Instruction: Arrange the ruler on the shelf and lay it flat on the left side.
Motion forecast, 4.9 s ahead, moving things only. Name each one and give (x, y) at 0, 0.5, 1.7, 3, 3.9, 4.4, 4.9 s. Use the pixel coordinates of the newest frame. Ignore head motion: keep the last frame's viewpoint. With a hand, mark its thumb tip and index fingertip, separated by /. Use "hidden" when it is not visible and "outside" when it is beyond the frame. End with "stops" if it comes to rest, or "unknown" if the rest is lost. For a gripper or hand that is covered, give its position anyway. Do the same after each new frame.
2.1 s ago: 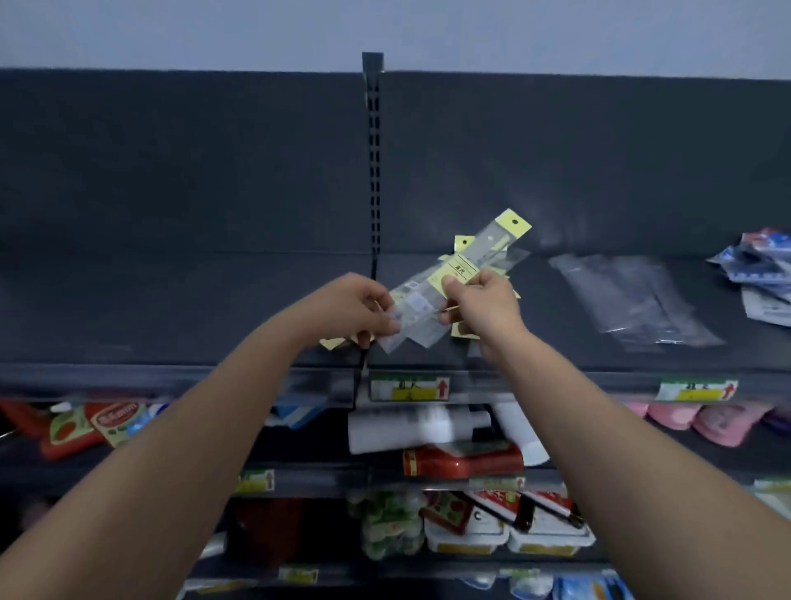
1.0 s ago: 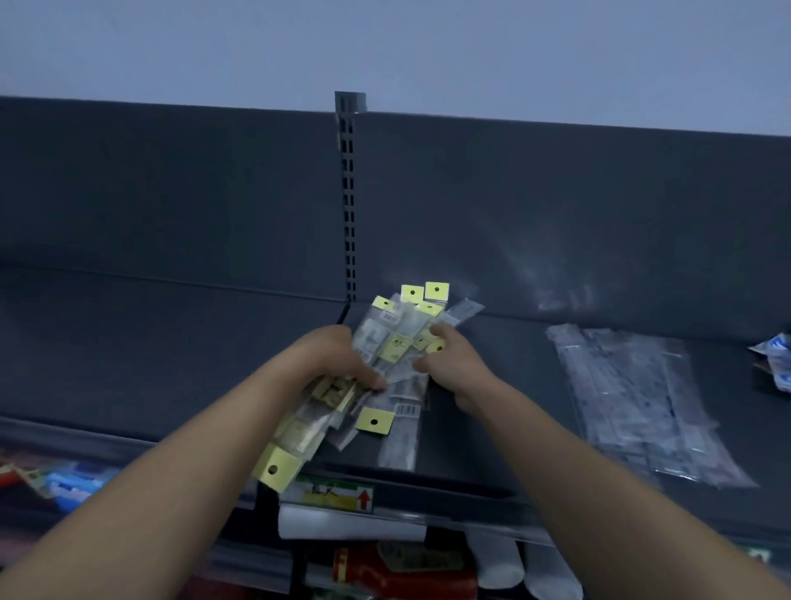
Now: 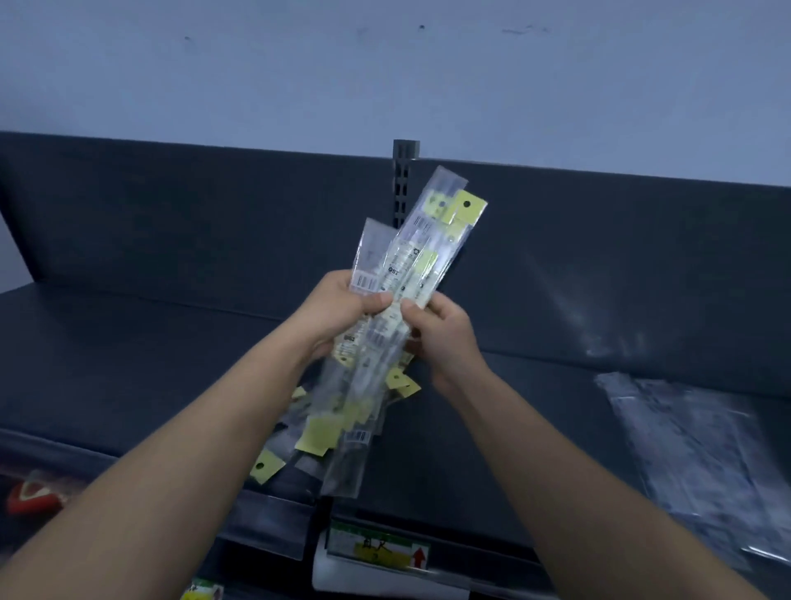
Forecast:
bunch of clear packaged rulers with yellow tags: (387, 322) (432, 342) (438, 379) (459, 377) (433, 383) (438, 380) (439, 379)
left hand: (391, 301)/(395, 292) (430, 323)/(430, 321) (445, 346)/(437, 332) (483, 328)/(480, 322) (447, 356)/(443, 339) (449, 353)/(445, 333) (459, 351)/(447, 336)
right hand: (401, 304)/(395, 299) (467, 331)/(465, 317) (491, 344)/(491, 335) (487, 323)/(481, 324) (510, 283)/(487, 270) (477, 345)/(477, 320) (465, 349)/(462, 352)

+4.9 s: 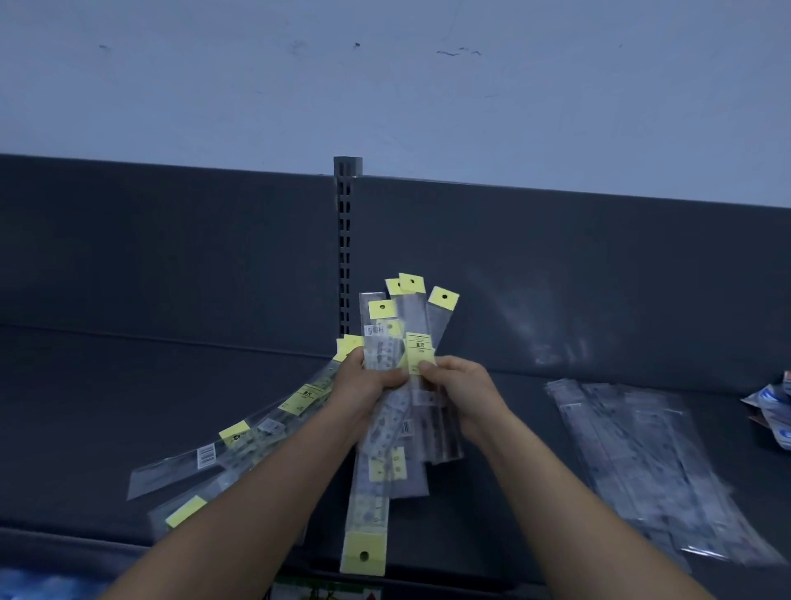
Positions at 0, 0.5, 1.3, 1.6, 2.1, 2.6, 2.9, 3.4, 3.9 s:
bunch of clear packaged rulers with yellow tags: (391, 402) (363, 416) (364, 403) (355, 402) (379, 401) (368, 411) (375, 392) (369, 372) (369, 373)
clear packaged ruler with yellow tag: hidden hidden (417, 329) (419, 374) hidden hidden hidden hidden hidden
left hand: (409, 371)/(397, 357) (393, 359)/(383, 351) (376, 350)/(376, 349) (360, 347)/(359, 347) (375, 364)/(388, 357) (384, 345)/(388, 355) (388, 324)/(389, 328) (391, 308)/(393, 307) (398, 320)/(399, 315)
right hand: (415, 368)/(412, 372) (432, 379)/(438, 397) (420, 322)/(421, 334) (422, 376)/(432, 349) (401, 373)/(419, 377) (402, 361)/(408, 357) (415, 344)/(428, 328) (412, 346)/(412, 347) (424, 359)/(420, 354)

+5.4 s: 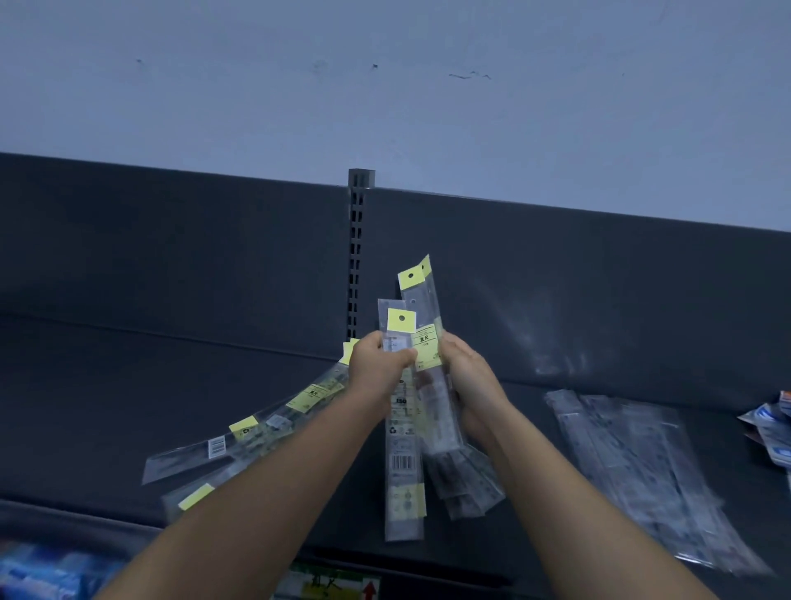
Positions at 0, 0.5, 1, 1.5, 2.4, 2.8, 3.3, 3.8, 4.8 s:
bunch of clear packaged rulers with yellow tags: (403, 408) (400, 429) (398, 401) (385, 394) (319, 426) (313, 425) (315, 419) (315, 335) (355, 381)
left hand: (414, 353)/(411, 341) (415, 366)/(414, 370) (385, 339)/(393, 340) (376, 328)/(389, 326) (339, 374)/(347, 364) (356, 434)/(319, 375) (337, 421)/(324, 392) (342, 323)/(334, 306) (376, 362)/(360, 354)
right hand: (441, 339)/(418, 332) (438, 405)/(449, 396) (410, 371)/(391, 393) (430, 378)/(413, 372) (452, 388)/(445, 354) (404, 404)/(421, 402) (395, 417)/(418, 402) (366, 364)/(373, 375) (409, 378)/(390, 346)

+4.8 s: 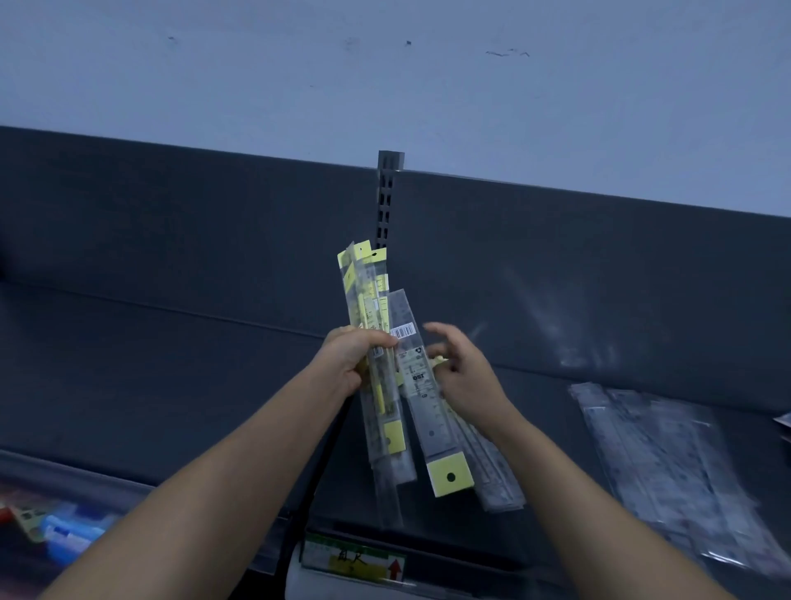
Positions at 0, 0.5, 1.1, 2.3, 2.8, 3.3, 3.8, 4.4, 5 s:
bunch of clear packaged rulers with yellow tags: (381, 365) (376, 365) (388, 367) (393, 373) (398, 374) (389, 370) (391, 372) (380, 366) (397, 372)
clear packaged ruler with yellow tag: (423, 390) (456, 312) hidden hidden hidden hidden hidden hidden hidden
clear packaged ruler with yellow tag: hidden hidden (418, 367) (434, 341) hidden hidden hidden hidden hidden
clear packaged ruler with yellow tag: hidden hidden hidden hidden hidden hidden hidden (444, 332) (463, 345)
left hand: (402, 347)/(385, 338) (402, 342)/(379, 339) (409, 352)/(395, 345) (416, 350)/(402, 346) (402, 361)/(399, 348) (396, 356)/(392, 341) (391, 355)/(388, 339) (381, 352)/(381, 337) (402, 358)/(401, 343)
right hand: (434, 364)/(417, 331) (456, 318)/(460, 312) (416, 364)/(424, 369) (437, 345)/(442, 355) (406, 358)/(408, 378) (419, 361)/(425, 365) (466, 400)/(463, 393) (441, 330)/(439, 343) (478, 315)/(441, 361)

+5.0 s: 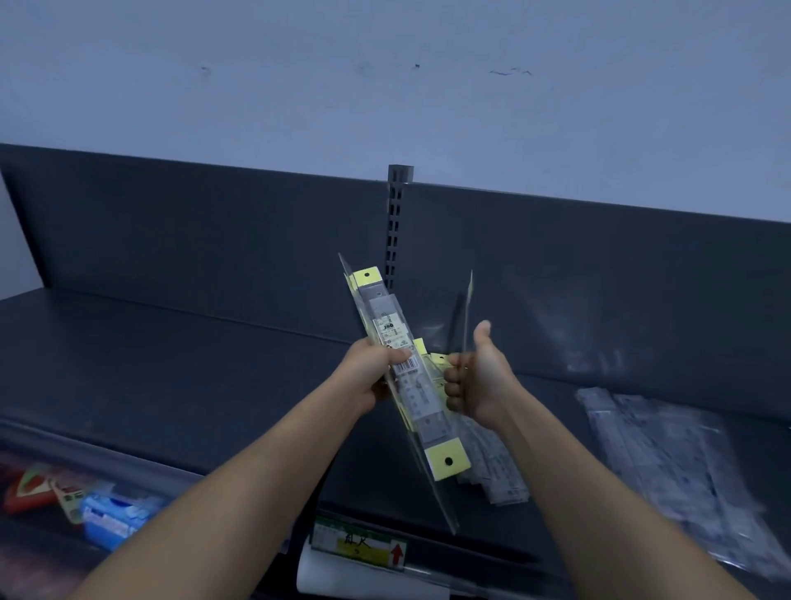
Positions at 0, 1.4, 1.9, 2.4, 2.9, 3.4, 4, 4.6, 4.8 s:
bunch of clear packaged rulers with yellow tags: (404, 371) (378, 359) (373, 358) (389, 370) (406, 375) (393, 393) (398, 392) (400, 353) (419, 369)
clear packaged ruler with yellow tag: hidden (448, 325) (466, 345) hidden hidden hidden hidden hidden hidden
clear packaged ruler with yellow tag: hidden hidden hidden hidden (408, 332) (429, 338) (457, 393) hidden hidden
clear packaged ruler with yellow tag: hidden hidden hidden hidden hidden (392, 423) (399, 411) (457, 371) (455, 380)
left hand: (409, 358)/(408, 345) (391, 353)/(398, 347) (370, 307)/(386, 331) (425, 362)/(424, 345) (403, 339)/(419, 340) (420, 339)/(426, 342) (417, 325)/(413, 333) (392, 302)/(426, 323) (427, 329)/(439, 333)
right hand: (481, 318)/(445, 361) (462, 325)/(451, 315) (467, 334)/(476, 316) (427, 332)/(422, 352) (455, 380)/(454, 381) (449, 340)/(432, 319) (447, 364)/(460, 356) (457, 328)/(457, 340) (443, 336)/(452, 348)

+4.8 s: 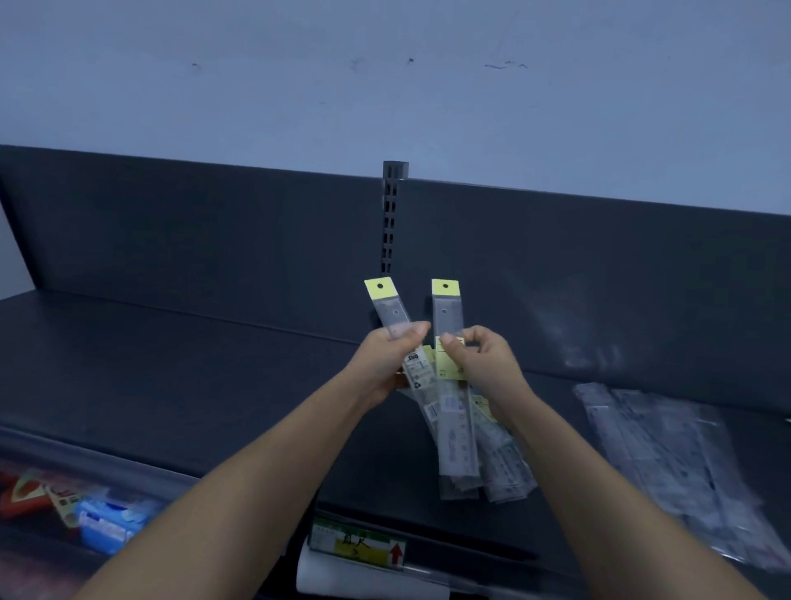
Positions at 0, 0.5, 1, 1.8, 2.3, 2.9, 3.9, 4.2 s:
bunch of clear packaged rulers with yellow tags: (417, 367) (417, 396) (445, 420) (444, 423) (417, 382) (422, 400) (407, 401) (403, 400)
clear packaged ruler with yellow tag: (452, 377) (458, 397) hidden hidden hidden hidden hidden hidden
left hand: (424, 326)/(436, 330) (422, 354)/(426, 361) (427, 418)/(432, 397) (437, 420)/(416, 383) (413, 388)/(412, 315) (412, 413)/(397, 384) (428, 410)/(432, 365) (402, 404)/(376, 381)
right hand: (440, 334)/(450, 346) (456, 366)/(462, 381) (447, 384)/(476, 398) (424, 403)/(423, 401) (418, 390)/(412, 364) (456, 413)/(459, 383) (475, 377)/(474, 369) (478, 381)/(473, 375)

